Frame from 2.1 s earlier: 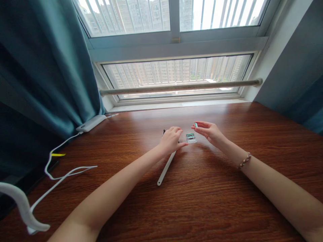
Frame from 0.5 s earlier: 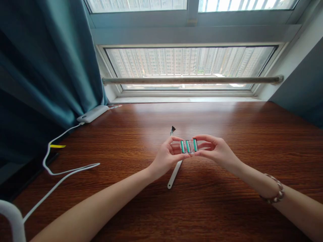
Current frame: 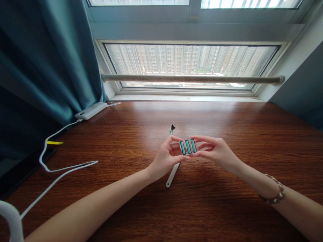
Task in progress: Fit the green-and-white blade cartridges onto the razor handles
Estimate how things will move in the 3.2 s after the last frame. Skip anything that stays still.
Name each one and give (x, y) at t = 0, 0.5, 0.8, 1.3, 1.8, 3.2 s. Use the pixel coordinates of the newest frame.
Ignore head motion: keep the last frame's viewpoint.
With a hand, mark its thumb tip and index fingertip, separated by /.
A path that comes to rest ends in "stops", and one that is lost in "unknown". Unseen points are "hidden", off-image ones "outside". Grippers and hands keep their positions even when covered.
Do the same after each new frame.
left hand: (189, 160)/(182, 144) (190, 161)/(183, 145) (190, 161)/(182, 144) (189, 159)/(182, 144) (191, 161)/(183, 145) (184, 147)/(182, 142)

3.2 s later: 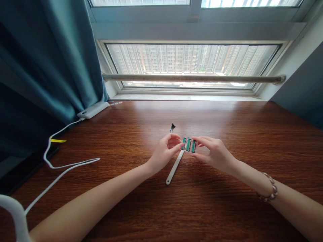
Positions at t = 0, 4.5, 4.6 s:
clear plastic tray of blade cartridges: (190, 145) (209, 131) (209, 131)
green-and-white blade cartridge: (194, 146) (213, 132) (213, 132)
white toothbrush: (175, 167) (217, 143) (217, 143)
right hand: (193, 154)/(191, 139) (212, 145)/(208, 152) (212, 145)/(209, 152)

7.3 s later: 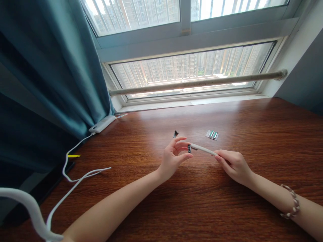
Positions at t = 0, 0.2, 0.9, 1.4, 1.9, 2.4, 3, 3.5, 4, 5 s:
white toothbrush: (209, 151) (208, 154) (208, 155) (207, 158) (207, 158) (208, 156) (210, 148) (212, 144) (212, 153) (209, 152)
green-and-white blade cartridge: (190, 149) (187, 146) (188, 148) (190, 148) (188, 148) (195, 153) (202, 158) (201, 155) (206, 163) (193, 149)
left hand: (192, 156)/(186, 139) (192, 156)/(186, 141) (187, 148)/(189, 141) (187, 149)/(190, 145) (187, 147)/(188, 145) (192, 152)/(193, 146) (199, 162)/(203, 159) (197, 158)/(197, 156) (200, 159)/(203, 157) (194, 157)/(193, 143)
right hand: (216, 157)/(212, 158) (215, 161)/(212, 161) (215, 161)/(212, 161) (215, 162)/(212, 163) (215, 162)/(212, 162) (214, 161)/(211, 160) (216, 155)/(213, 157) (215, 152)/(212, 157) (206, 162)/(207, 166) (216, 159)/(215, 162)

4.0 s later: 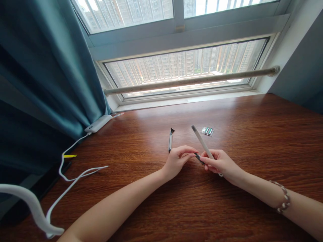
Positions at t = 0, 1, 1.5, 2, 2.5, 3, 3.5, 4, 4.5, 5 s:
green-and-white blade cartridge: (200, 159) (187, 145) (187, 144) (186, 145) (187, 146) (187, 146) (186, 144) (185, 144) (183, 144) (183, 144)
left hand: (194, 154)/(198, 153) (188, 153)/(188, 139) (189, 152)/(187, 137) (188, 151)/(187, 142) (189, 153)/(188, 143) (189, 153)/(188, 140) (189, 153)/(187, 140) (189, 153)/(188, 140) (189, 151)/(186, 139) (188, 151)/(185, 138)
right hand: (200, 157)/(202, 161) (210, 154)/(210, 158) (209, 152)/(209, 156) (209, 152)/(209, 156) (209, 152)/(210, 156) (209, 150)/(210, 152) (210, 150)/(209, 151) (209, 153)/(209, 153) stops

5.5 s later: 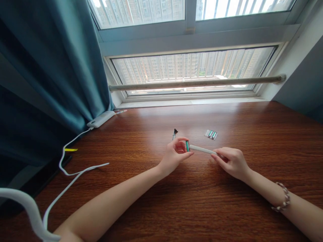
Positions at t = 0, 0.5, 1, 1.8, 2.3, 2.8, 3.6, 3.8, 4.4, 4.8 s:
left hand: (194, 155)/(189, 142) (194, 156)/(189, 142) (192, 154)/(187, 140) (194, 155)/(191, 142) (195, 157)/(193, 145) (192, 152)/(192, 144) (191, 152)/(191, 144) (188, 147)/(188, 143) (186, 143)/(190, 143) (196, 158)/(196, 144)
right hand: (213, 157)/(214, 158) (213, 157)/(213, 158) (213, 156)/(213, 158) (213, 156)/(216, 159) (212, 157)/(219, 162) (213, 157)/(219, 162) (214, 153)/(215, 155) (214, 152)/(217, 158) (214, 157)/(217, 162) (213, 157)/(217, 162)

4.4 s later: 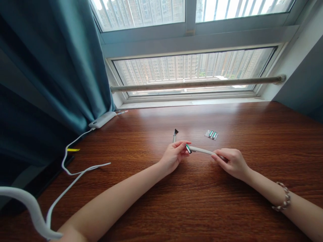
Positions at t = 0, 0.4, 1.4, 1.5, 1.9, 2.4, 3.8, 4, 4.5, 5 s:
left hand: (186, 143)/(190, 143) (196, 157)/(196, 144) (198, 159)/(198, 152) (198, 158)/(198, 153) (196, 155)/(200, 154) (197, 156)/(196, 149) (196, 156)/(196, 142) (197, 157)/(197, 144) (196, 156)/(197, 155) (195, 154)/(196, 146)
right hand: (214, 157)/(217, 161) (213, 157)/(217, 161) (213, 156)/(215, 157) (213, 156)/(215, 158) (214, 155)/(214, 157) (213, 156)/(216, 160) (213, 157)/(213, 157) stops

